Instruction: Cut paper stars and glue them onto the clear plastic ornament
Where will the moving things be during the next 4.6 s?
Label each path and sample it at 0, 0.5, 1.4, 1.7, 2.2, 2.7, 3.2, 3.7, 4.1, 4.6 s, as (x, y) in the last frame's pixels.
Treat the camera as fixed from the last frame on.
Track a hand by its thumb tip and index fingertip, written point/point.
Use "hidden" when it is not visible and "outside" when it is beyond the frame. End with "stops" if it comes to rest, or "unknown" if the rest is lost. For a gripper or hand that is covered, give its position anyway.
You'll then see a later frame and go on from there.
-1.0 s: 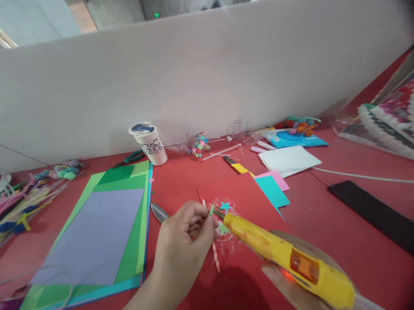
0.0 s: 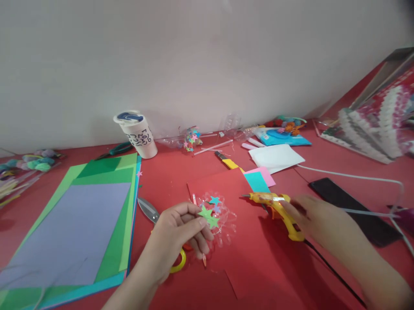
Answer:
yellow hot glue gun: (279, 208) (268, 201) stops
light green paper star: (206, 213) (214, 249) (228, 224) (233, 217) (228, 223) (227, 220) (227, 204) (212, 188) (246, 200) (228, 213)
left hand: (211, 219)/(203, 220) (212, 253)/(215, 259) (198, 229)/(207, 229) (200, 226)/(212, 225) (205, 225)/(214, 225) (194, 233)/(203, 233) (189, 225)/(190, 221) (194, 231)/(201, 228) (198, 233)/(202, 232) (200, 233)/(203, 227)
right hand: (276, 203)/(285, 212) (229, 243)/(219, 250) (232, 223)/(233, 229) (236, 217)/(238, 221) (233, 222)/(233, 226) (232, 220)/(232, 223) (229, 203)/(231, 205) (214, 189)/(216, 191) (243, 200)/(245, 202) (231, 212)/(234, 216)

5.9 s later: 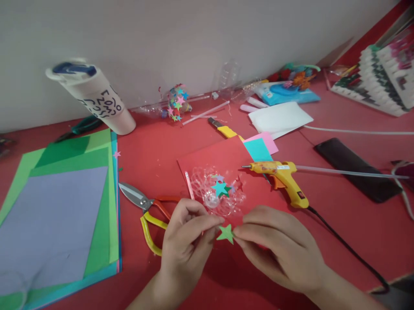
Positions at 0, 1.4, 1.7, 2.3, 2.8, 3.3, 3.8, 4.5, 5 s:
light green paper star: (226, 233) (227, 236) (229, 236) (226, 218) (215, 206) (210, 207) (207, 209) (197, 202) (198, 203)
clear plastic ornament with stars: (217, 190) (217, 190) (217, 190) (217, 189) (213, 185) (220, 193) (222, 200) (214, 200) (213, 209)
left hand: (211, 222)/(227, 221) (209, 232)/(227, 226) (212, 232)/(228, 228) (216, 226)/(225, 218) (214, 213)/(216, 219) (209, 207)/(205, 218) (202, 204)/(203, 216) (190, 203)/(194, 210) (191, 205)/(201, 212)
right hand: (242, 237)/(232, 242) (240, 229)/(232, 235) (237, 233)/(230, 221) (237, 216)/(238, 225) (228, 210)/(229, 218) (240, 185)/(237, 191) (250, 180)/(244, 183) (234, 182)/(230, 174) (205, 202)/(210, 213)

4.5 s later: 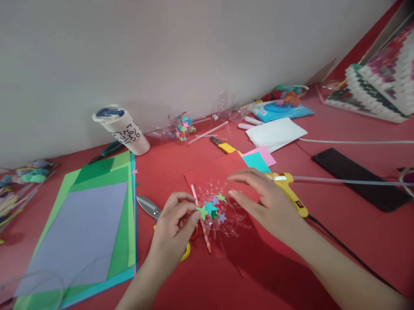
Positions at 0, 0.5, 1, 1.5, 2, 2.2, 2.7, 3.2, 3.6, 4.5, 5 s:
light green paper star: (202, 212) (203, 212) (198, 215) (184, 212) (187, 211) (183, 209) (152, 177) (147, 173) (144, 170) stops
clear plastic ornament with stars: (216, 209) (215, 216) (209, 205) (211, 209) (212, 214) (212, 212) (180, 169) (164, 151) (151, 167) (151, 167) (154, 160)
left hand: (195, 211)/(199, 218) (196, 213)/(205, 219) (191, 210)/(193, 219) (178, 205)/(179, 211) (176, 201)/(181, 209) (171, 200)/(174, 215) (166, 202)/(168, 219) (175, 208)/(179, 218) (179, 209)/(173, 226) (185, 222)/(193, 225) (185, 222)/(193, 223)
right hand: (231, 192)/(228, 186) (207, 210)/(211, 219) (208, 211)/(207, 217) (245, 184)/(239, 189) (225, 208)/(220, 199) (227, 206)/(222, 202) (199, 164)/(198, 163) (175, 148)/(177, 149) (175, 145)/(177, 143) (175, 169)/(178, 166) (163, 153)/(166, 152)

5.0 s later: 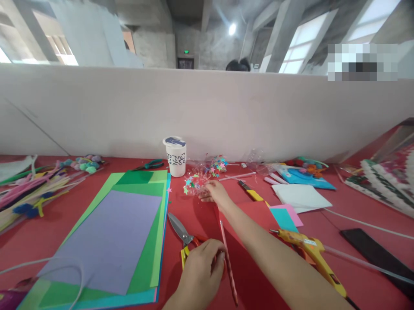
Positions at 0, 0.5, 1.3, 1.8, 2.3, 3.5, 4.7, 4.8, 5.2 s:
light green paper star: (186, 189) (190, 180) (191, 184) stops
pink patterned pencil: (228, 260) (228, 260) (228, 260) (228, 260) (228, 260) (228, 259) (253, 298) (249, 299) (285, 277)
scissors with yellow and red handles: (187, 241) (187, 241) (187, 241) (187, 241) (187, 241) (190, 242) (194, 222) stops
red paper sheet: (249, 258) (249, 258) (249, 258) (249, 258) (249, 258) (249, 258) (256, 253) (255, 255) (259, 279)
left hand: (218, 254)/(226, 258) (219, 254)/(221, 263) (219, 249)/(210, 265) (221, 253)/(218, 262) (219, 260)/(224, 262) (217, 255)/(221, 259) (197, 270)/(210, 263) (211, 277)/(221, 261) (220, 301)/(225, 271)
right hand: (202, 181)/(202, 181) (205, 180)/(204, 181) (249, 233)/(267, 249) (252, 256)/(248, 262) (244, 255)/(251, 269) (236, 262)/(237, 272) outside/(239, 278) outside/(236, 281) (278, 272)/(278, 271)

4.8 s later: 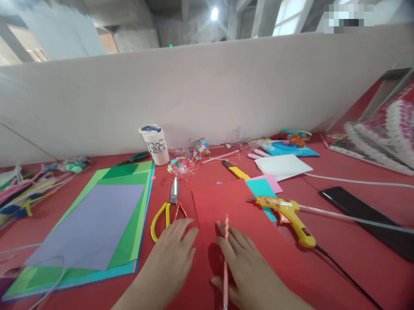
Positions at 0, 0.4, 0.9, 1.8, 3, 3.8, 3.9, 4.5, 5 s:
pink patterned pencil: (226, 262) (258, 238) (265, 184) (251, 264) (233, 163) (235, 166) (244, 165) (265, 182) (285, 154)
pink paper strip: (274, 183) (274, 183) (271, 181) (204, 246) (226, 251) (219, 250) (220, 251) stops
small purple paper strip: hidden hidden hidden (246, 193) (246, 193) (246, 193) (246, 193) (245, 192) (258, 161)
small light green paper piece: hidden hidden hidden (238, 165) (224, 162) (213, 162) (218, 166) stops
red paper sheet: (233, 224) (213, 271) stops
left hand: (186, 245)/(197, 232) (199, 267)/(202, 240) (202, 267)/(202, 239) unknown
right hand: (218, 281)/(213, 248) (251, 234)/(252, 233) (256, 179)/(257, 177) (248, 253)/(239, 263) (227, 167)/(229, 163) (232, 163)/(233, 162) (236, 169)/(239, 167) (256, 188)/(256, 185) (272, 161)/(271, 157)

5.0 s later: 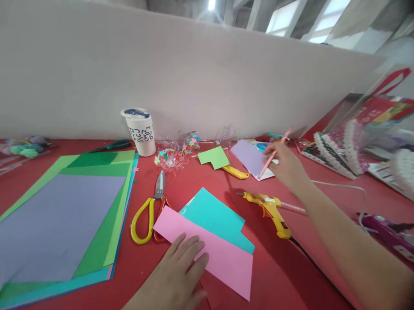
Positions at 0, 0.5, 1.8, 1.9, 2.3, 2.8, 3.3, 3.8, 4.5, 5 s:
pink patterned pencil: (274, 154) (247, 218) (226, 235) (228, 230) (245, 187) (215, 222) (258, 221) (241, 223) (234, 230) (233, 221)
pink paper strip: (207, 250) (197, 242) (182, 229) (185, 227) (190, 251) (201, 250) (228, 219) (229, 232) (235, 221) (234, 220)
small purple paper strip: (250, 158) (213, 220) (204, 244) (205, 244) (223, 195) (208, 174) stops
left hand: (208, 288)/(209, 258) (178, 247)/(186, 241) (191, 262)/(198, 227) (191, 261)/(197, 224) (170, 250)/(190, 222) (171, 237)/(194, 217) (186, 249)/(197, 238) (195, 262)/(205, 244) (207, 278)/(200, 257) (204, 271)/(200, 255)
right hand: (262, 159)/(261, 156) (247, 218)/(241, 218) (232, 247)/(223, 240) (232, 241)/(225, 235) (241, 189)/(240, 188) (207, 217)/(212, 212) (249, 210)/(248, 212) (248, 218)/(243, 224) (202, 231)/(200, 230) (201, 226)/(206, 228)

